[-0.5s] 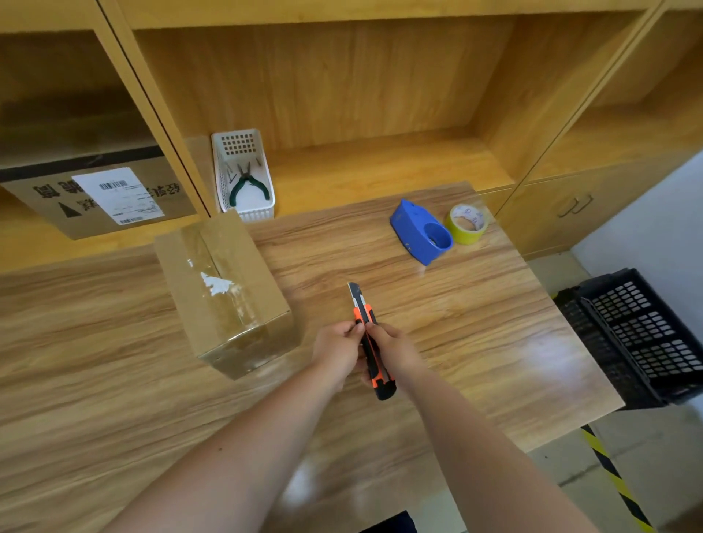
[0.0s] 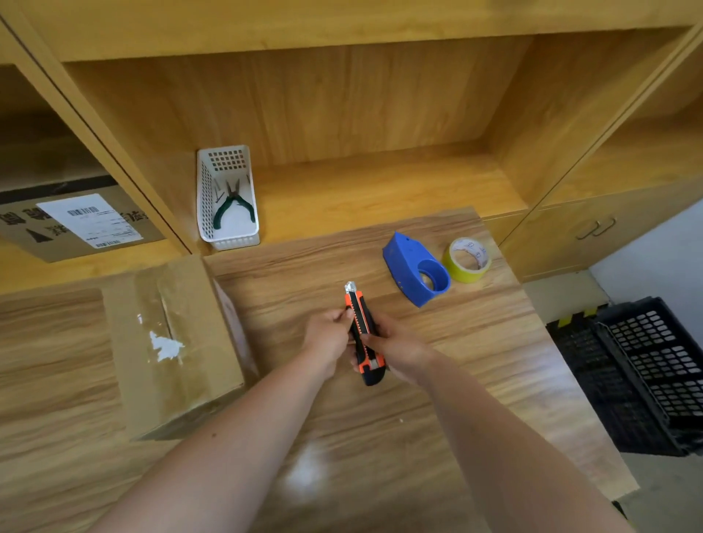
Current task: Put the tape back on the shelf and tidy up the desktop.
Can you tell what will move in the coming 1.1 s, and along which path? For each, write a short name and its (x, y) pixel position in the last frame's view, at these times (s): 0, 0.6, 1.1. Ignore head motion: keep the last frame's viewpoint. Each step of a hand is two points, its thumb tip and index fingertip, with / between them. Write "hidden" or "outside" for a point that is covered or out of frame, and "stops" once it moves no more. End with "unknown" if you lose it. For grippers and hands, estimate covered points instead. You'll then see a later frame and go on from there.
orange and black utility knife: (364, 335) (379, 283) (375, 288)
left hand: (350, 313)/(362, 319) (364, 268)/(374, 274) (366, 274)/(364, 271)
right hand: (360, 338)/(348, 318) (375, 307)/(385, 289) (373, 307)/(389, 284)

